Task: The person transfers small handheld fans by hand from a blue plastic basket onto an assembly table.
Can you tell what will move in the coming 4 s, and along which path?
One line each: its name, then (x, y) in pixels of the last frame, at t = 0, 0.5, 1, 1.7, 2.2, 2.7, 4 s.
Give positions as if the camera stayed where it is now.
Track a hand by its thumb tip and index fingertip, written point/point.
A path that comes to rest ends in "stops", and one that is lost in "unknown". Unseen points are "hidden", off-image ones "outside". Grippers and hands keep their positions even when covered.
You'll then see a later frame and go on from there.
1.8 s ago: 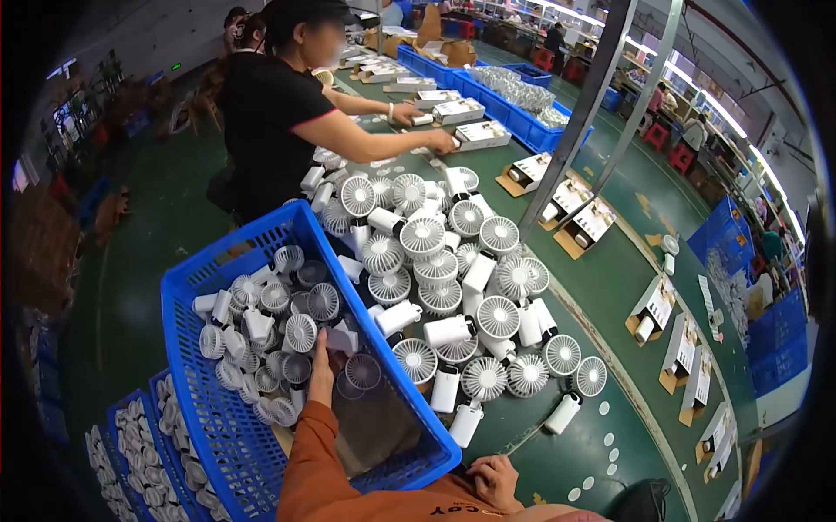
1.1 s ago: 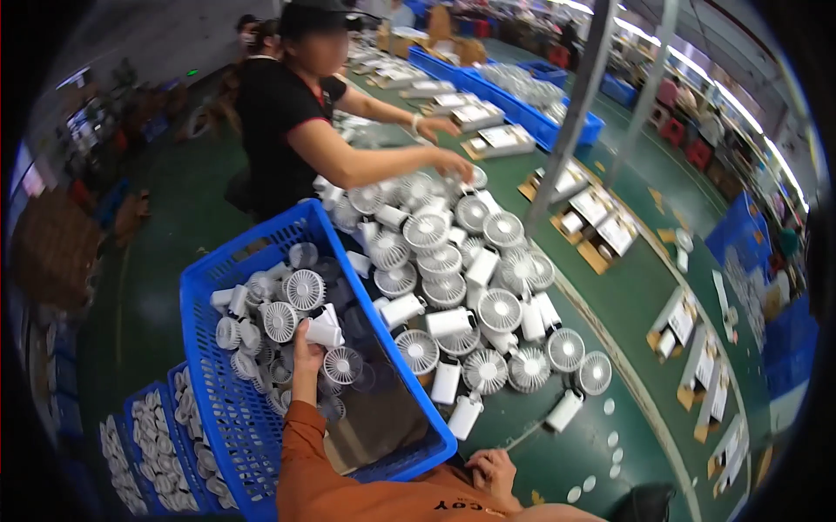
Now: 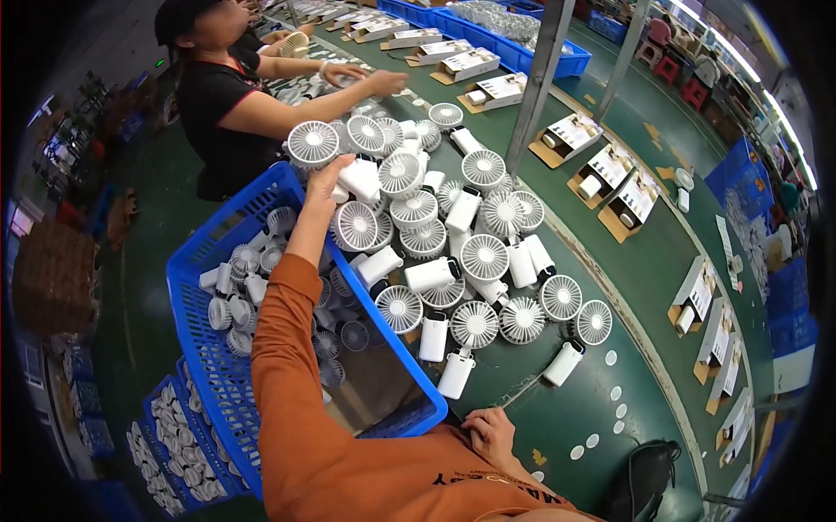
bunch of white handheld fans: (334, 159) (342, 146) (355, 138) (361, 137) hidden hidden hidden
left hand: (350, 154)/(342, 146) (359, 155)/(323, 146) (356, 140)/(320, 133) (376, 146)/(352, 136) (284, 313)/(283, 313) (294, 312)/(301, 334) (543, 247)/(543, 232)
right hand: (475, 427)/(469, 424) (478, 436)/(470, 432) (469, 441)/(466, 438) (459, 450)/(458, 445) (473, 431)/(465, 430) (480, 431)/(472, 429) (465, 430)/(463, 428)

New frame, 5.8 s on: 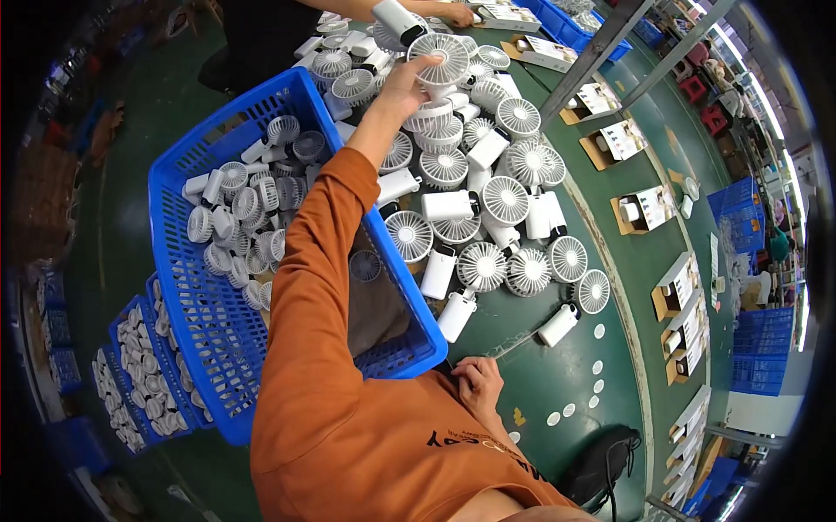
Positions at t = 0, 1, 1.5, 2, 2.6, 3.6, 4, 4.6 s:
white handheld fan: (423, 46) (398, 167) (462, 255) (445, 198) (423, 60) hidden hidden hidden
white handheld fan: (431, 107) (440, 125) (515, 241) (538, 239) (544, 255) (532, 310) (513, 330) (512, 334)
left hand: (436, 59)/(436, 53) (412, 202)/(427, 138) (470, 300)/(490, 235) (454, 223)/(472, 198) (434, 46)/(435, 46) (358, 279)/(355, 278) (347, 258)/(348, 245) (339, 282)/(335, 271)
right hand: (465, 373)/(460, 372) (474, 355)/(471, 350) (518, 261)/(502, 243) (550, 244)/(527, 234) (544, 270)/(530, 259) (536, 324)/(520, 317) (521, 346)/(505, 342) (518, 351)/(505, 345)

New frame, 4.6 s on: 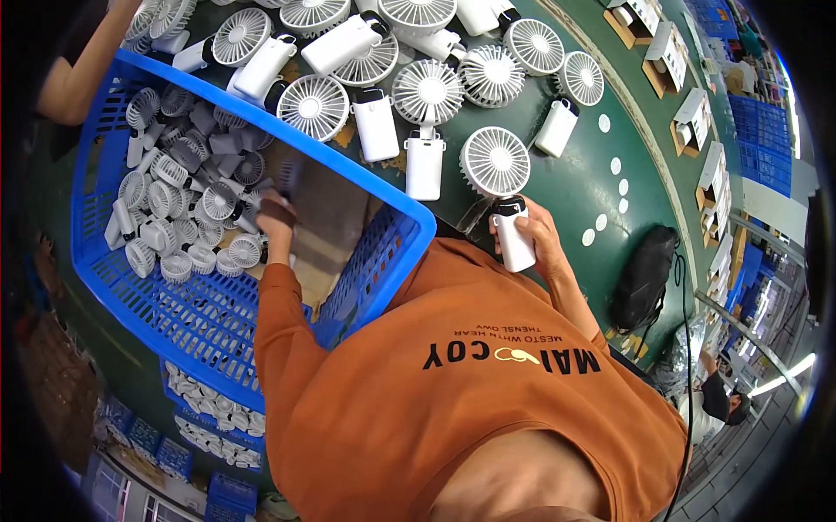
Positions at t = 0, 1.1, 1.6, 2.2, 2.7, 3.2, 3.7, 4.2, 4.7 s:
white handheld fan: (503, 194) (498, 198) (495, 201) (493, 180) (500, 174) (486, 128) hidden hidden hidden
bunch of white handheld fans: hidden hidden hidden (271, 243) (246, 210) (389, 153) (300, 93) outside hidden
left hand: (288, 203)/(277, 195) (332, 203)/(317, 186) (324, 216)/(308, 182) (357, 198)/(360, 191) (256, 225)/(255, 201) (392, 246)/(383, 171) (353, 165)/(334, 120) (222, 17)/outside unknown
right hand: (519, 218)/(499, 207) (517, 224)/(492, 202) (512, 224)/(492, 206) (504, 208)/(485, 196) (507, 212)/(485, 188) (483, 198)/(459, 142) (452, 178)/(439, 133) (472, 174)/(466, 164) (472, 181)/(461, 174)

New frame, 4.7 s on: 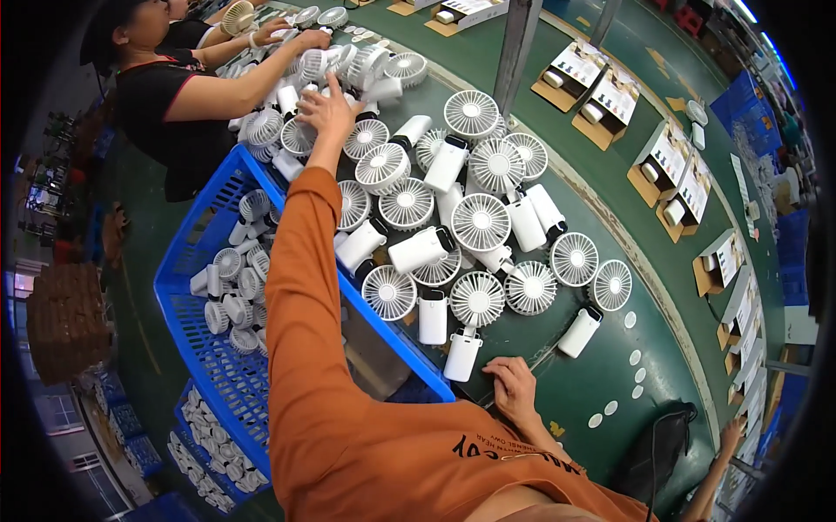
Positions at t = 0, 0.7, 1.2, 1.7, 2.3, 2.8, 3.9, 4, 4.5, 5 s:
bunch of white handheld fans: hidden hidden hidden hidden hidden hidden (374, 300) (376, 306) (363, 318) (362, 323)
right hand: (499, 375)/(491, 369) (508, 375)/(496, 368) (509, 382)/(496, 376) (507, 382)/(496, 378) (502, 375)/(490, 372) (503, 371)/(490, 367) (507, 365)/(497, 364) (507, 365)/(496, 363) (505, 358)/(496, 359) (498, 352)/(492, 353)

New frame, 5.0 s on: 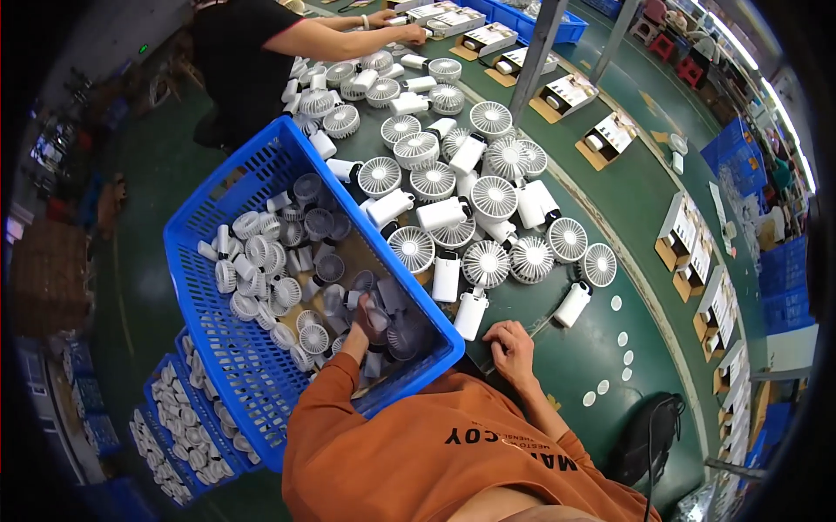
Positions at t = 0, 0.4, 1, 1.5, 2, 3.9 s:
bunch of white handheld fans: (376, 303) (388, 305) (387, 307) (262, 237) (369, 112) hidden
left hand: (375, 287)/(391, 288) (384, 298)/(401, 298) (374, 299)/(388, 299) (297, 250)/(295, 242) (380, 157)/(360, 131) (348, 316)/(342, 319)
right hand: (498, 339)/(492, 337) (496, 340)/(491, 338) (498, 339)/(492, 338) (499, 337)/(494, 336) (498, 342)/(493, 339) (513, 328)/(502, 325)

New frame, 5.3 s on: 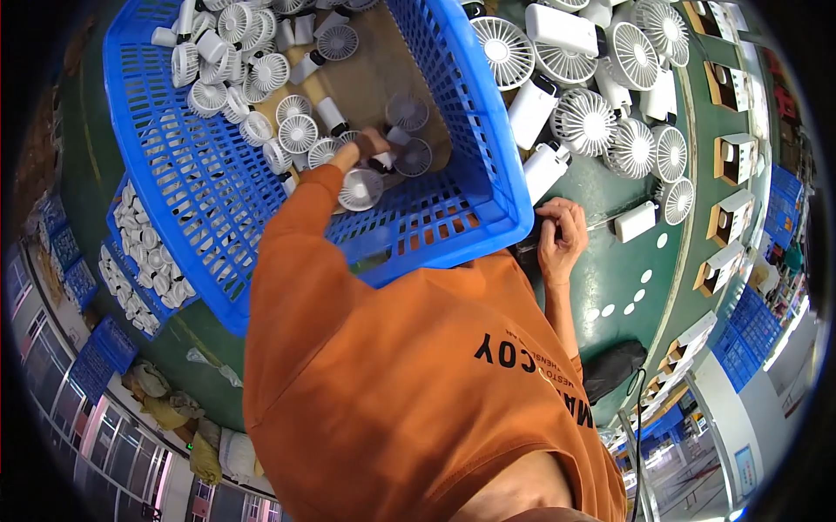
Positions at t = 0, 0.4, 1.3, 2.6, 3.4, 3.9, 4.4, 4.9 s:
bunch of white handheld fans: (370, 174) (364, 184) (362, 184) outside hidden hidden hidden hidden
white handheld fan: hidden hidden hidden hidden outside outside (513, 5) outside
left hand: (398, 161)/(388, 141) (393, 190)/(389, 148) (391, 179)/(387, 170) outside outside outside (519, 24)/(511, 9) (520, 17)/outside
right hand: (553, 220)/(547, 212) (560, 210)/(554, 201) (566, 183)/(563, 178) (555, 171)/(554, 167) (626, 180)/(628, 173) (579, 177)/(577, 168) (553, 176)/(549, 170) (551, 174)/(548, 168)

